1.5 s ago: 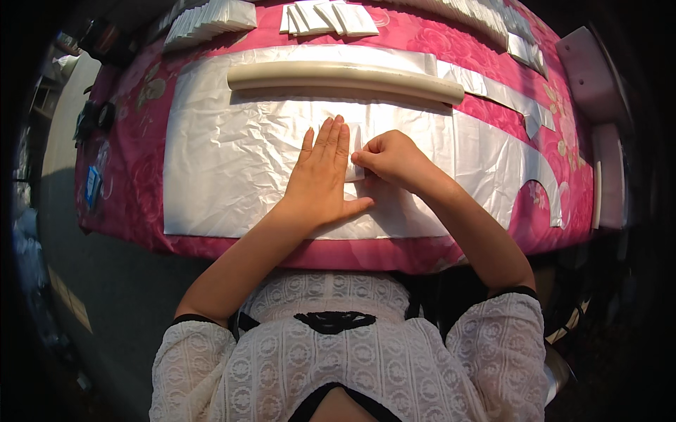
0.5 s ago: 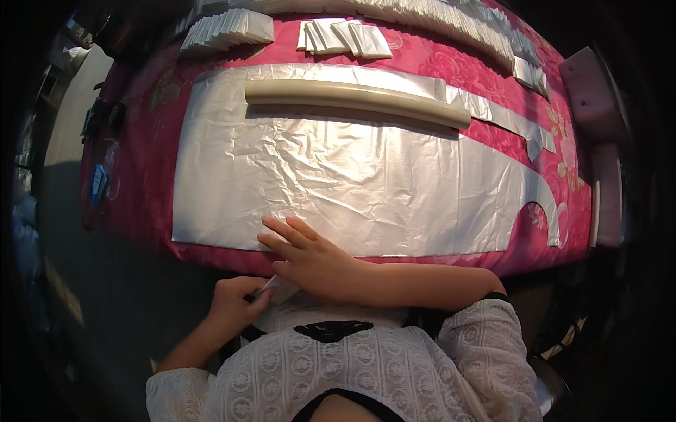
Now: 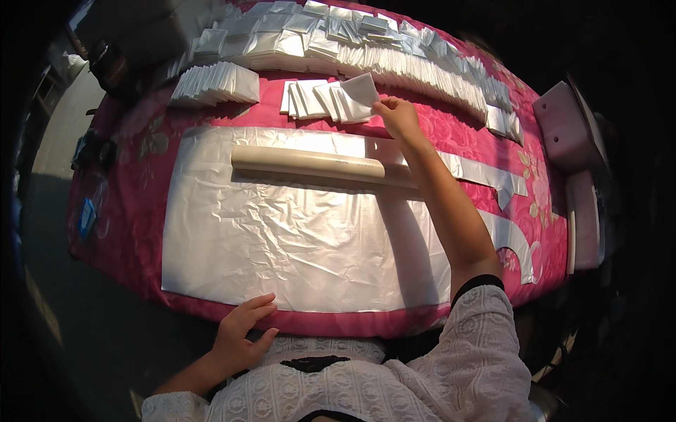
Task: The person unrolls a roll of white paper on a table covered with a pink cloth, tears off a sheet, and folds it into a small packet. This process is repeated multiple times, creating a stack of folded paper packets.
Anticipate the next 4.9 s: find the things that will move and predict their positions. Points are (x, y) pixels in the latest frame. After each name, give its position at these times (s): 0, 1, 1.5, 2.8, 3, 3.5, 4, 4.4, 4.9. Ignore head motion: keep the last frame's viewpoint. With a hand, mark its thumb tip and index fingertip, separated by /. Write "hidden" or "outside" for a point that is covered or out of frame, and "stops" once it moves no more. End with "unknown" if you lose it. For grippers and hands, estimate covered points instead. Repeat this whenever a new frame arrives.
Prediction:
cream plastic tube: (336, 166) (361, 240) (401, 247) (403, 256) (404, 255) (402, 252) (402, 252) (402, 252) (406, 257)
thin white plastic apron sheet: (317, 227) (317, 227) (347, 224) (377, 247) (377, 247) (360, 226) (347, 218) (336, 219) (311, 228)
left hand: (275, 333)/(273, 308) (371, 302)/(377, 244) (404, 311)/(417, 265) (344, 251)/(359, 221) (384, 260)/(389, 223) (376, 261)/(381, 222) (378, 263)/(382, 223) (380, 257)/(382, 221) (391, 268)/(395, 221)
right hand: (371, 108)/(373, 109) (432, 266)/(438, 238) (515, 248)/(518, 247) (390, 339)/(396, 333) (390, 342)/(396, 337) (421, 150)/(407, 159) (553, 152)/(548, 142) (204, 214)/(199, 201) (388, 266)/(388, 233)

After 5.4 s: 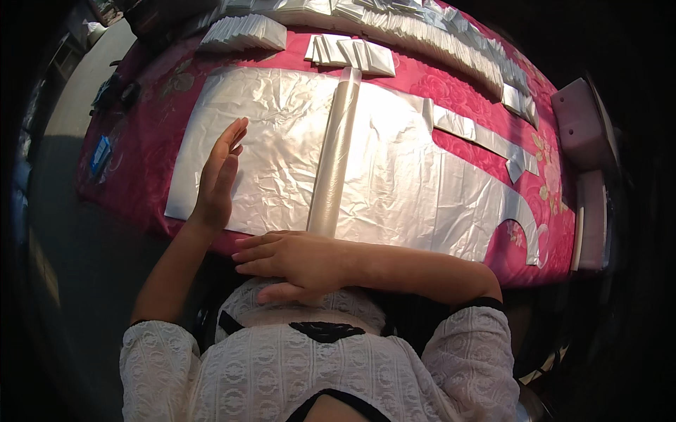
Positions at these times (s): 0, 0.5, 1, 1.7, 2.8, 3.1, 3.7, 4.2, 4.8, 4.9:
cream plastic tube: (331, 174) (241, 182) (216, 176) (294, 163) (291, 232) (288, 237) (282, 269) (348, 193) (414, 172) (449, 167)
thin white plastic apron sheet: (280, 158) (226, 170) (207, 157) (304, 139) (307, 214) (305, 217) (377, 176) (352, 165) (343, 183) (345, 182)
left hand: (230, 158)/(239, 122) (183, 245)/(174, 209) (209, 282)/(215, 235) (277, 241)/(275, 215) (255, 299)/(255, 286) (256, 303)/(253, 285) (205, 291)/(215, 267) (319, 286)/(340, 237) (329, 299)/(344, 250) (327, 301)/(347, 253)
right hand: (268, 293)/(247, 263) (223, 185)/(212, 158) (201, 128)/(219, 113) (284, 129)/(292, 111) (375, 124)/(368, 131) (353, 153)/(359, 162) (439, 115)/(437, 119) (376, 110)/(378, 115) (423, 193)/(424, 164) (453, 188)/(458, 162)

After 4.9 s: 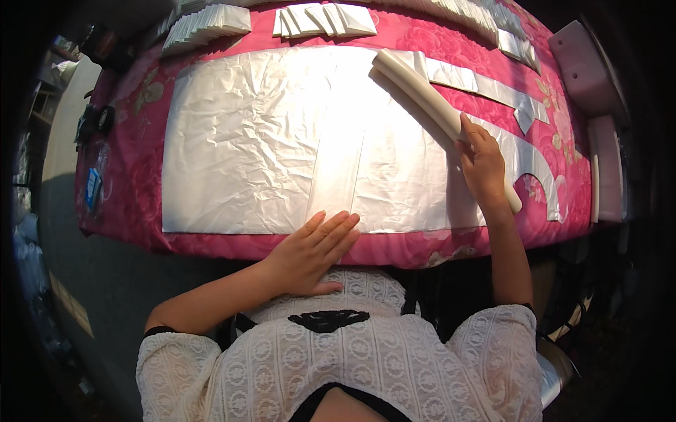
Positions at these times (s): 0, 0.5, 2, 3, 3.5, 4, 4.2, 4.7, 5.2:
cream plastic tube: (452, 123) (352, 172) (358, 75) stops
thin white plastic apron sheet: (338, 158) (340, 153) (343, 139) (342, 140) (342, 207) (335, 174) (337, 172) (345, 168) (336, 168)
left hand: (342, 287)/(354, 233) (336, 260)/(359, 240) (339, 199)/(325, 143) (332, 179)/(342, 159) (333, 247)/(341, 208) (327, 180)/(300, 145) (325, 180)/(298, 139) (361, 209)/(333, 143) (304, 245)/(306, 223)
right hand: (460, 146)/(461, 117) (373, 176)/(358, 148) (355, 161)/(365, 178) (377, 157)/(348, 140) (365, 220)/(351, 212) (353, 172)/(367, 192) (352, 171)/(365, 189) (350, 180)/(366, 187) (313, 185)/(305, 143)

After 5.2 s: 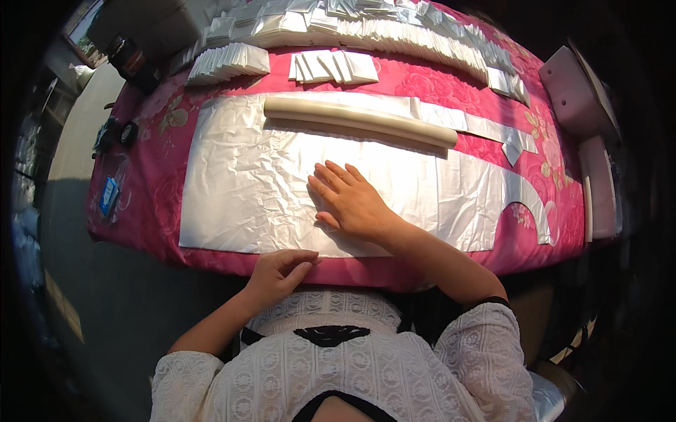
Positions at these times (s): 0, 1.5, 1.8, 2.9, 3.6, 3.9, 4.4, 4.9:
stack of folded white packets: (328, 66) (336, 76) (332, 76) (362, 160) (357, 170) (361, 161) (364, 182) (306, 62)
left hand: (310, 267)/(312, 248) (322, 84)/(290, 79) (326, 80)/(300, 84) (374, 196)/(336, 127) (361, 195)/(336, 135) (358, 203)/(319, 130) (353, 213)/(334, 148) (307, 96)/(278, 57)
right hand: (320, 214)/(315, 178) (366, 92)/(374, 79) (343, 90)/(352, 80) (353, 198)/(369, 138) (369, 191)/(350, 149) (371, 185)/(379, 135) (374, 207)/(374, 159) (323, 86)/(317, 57)

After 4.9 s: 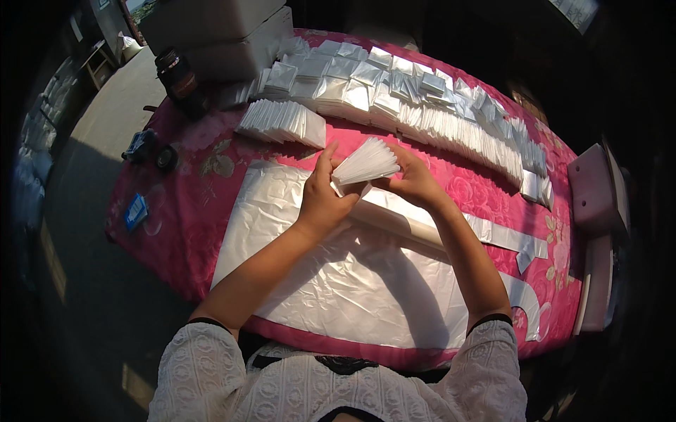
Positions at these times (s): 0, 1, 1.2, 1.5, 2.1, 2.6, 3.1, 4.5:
cream plastic tube: (399, 223) (399, 223) (399, 223) (380, 207) (413, 282) (419, 278) (502, 280) (410, 276)
stack of folded white packets: (365, 166) (310, 128) (318, 128) (330, 129) stops
thin white plastic apron sheet: (359, 264) (359, 264) (359, 264) (359, 264) (359, 264) (359, 264) (359, 264) (361, 236)
left hand: (356, 191)/(336, 144) (332, 165)/(301, 148) (336, 178)/(308, 154) (326, 206)/(303, 180) (360, 306)/(359, 275) (365, 328)/(372, 298) (358, 328)/(372, 301) (422, 307)/(430, 272)
right hand: (373, 184)/(372, 148) (325, 151)/(334, 121) (325, 153)/(345, 117) (370, 195)/(382, 166) (402, 320)/(430, 287) (412, 306)/(440, 279) (496, 299)/(515, 283) (441, 212)/(452, 202)

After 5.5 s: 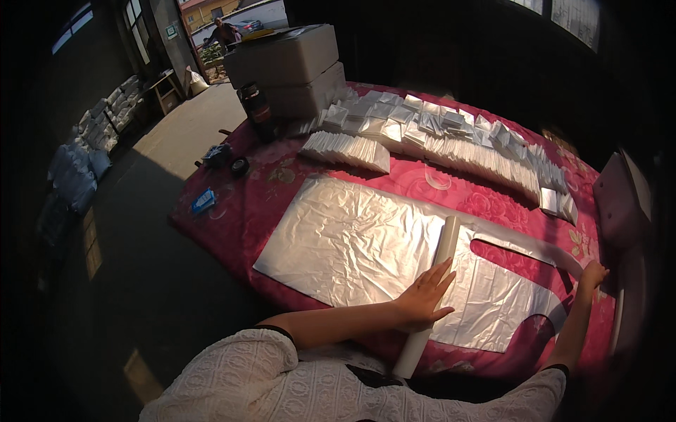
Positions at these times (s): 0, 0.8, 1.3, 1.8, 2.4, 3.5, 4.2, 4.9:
cream plastic tube: (431, 295) (498, 294) (522, 303) (421, 290) (435, 296) (438, 300) (447, 307) (440, 303)
thin white plastic apron sheet: (401, 258) (409, 267) (409, 267) (409, 267) (407, 259) (397, 272) (398, 269) (404, 267)
left hand: (450, 310)/(455, 272) (336, 261)/(336, 229) (336, 260)/(337, 229) (372, 286)/(377, 251) (432, 333)/(452, 301) (334, 264)/(336, 268) (341, 240)/(350, 226) (428, 310)/(437, 278)
right hand: (587, 267)/(590, 265) (492, 301)/(513, 268) (520, 304)/(543, 275) (425, 293)/(446, 268) (551, 324)/(560, 313) (409, 357)/(431, 346) (421, 365)/(430, 368) (456, 260)/(455, 280)

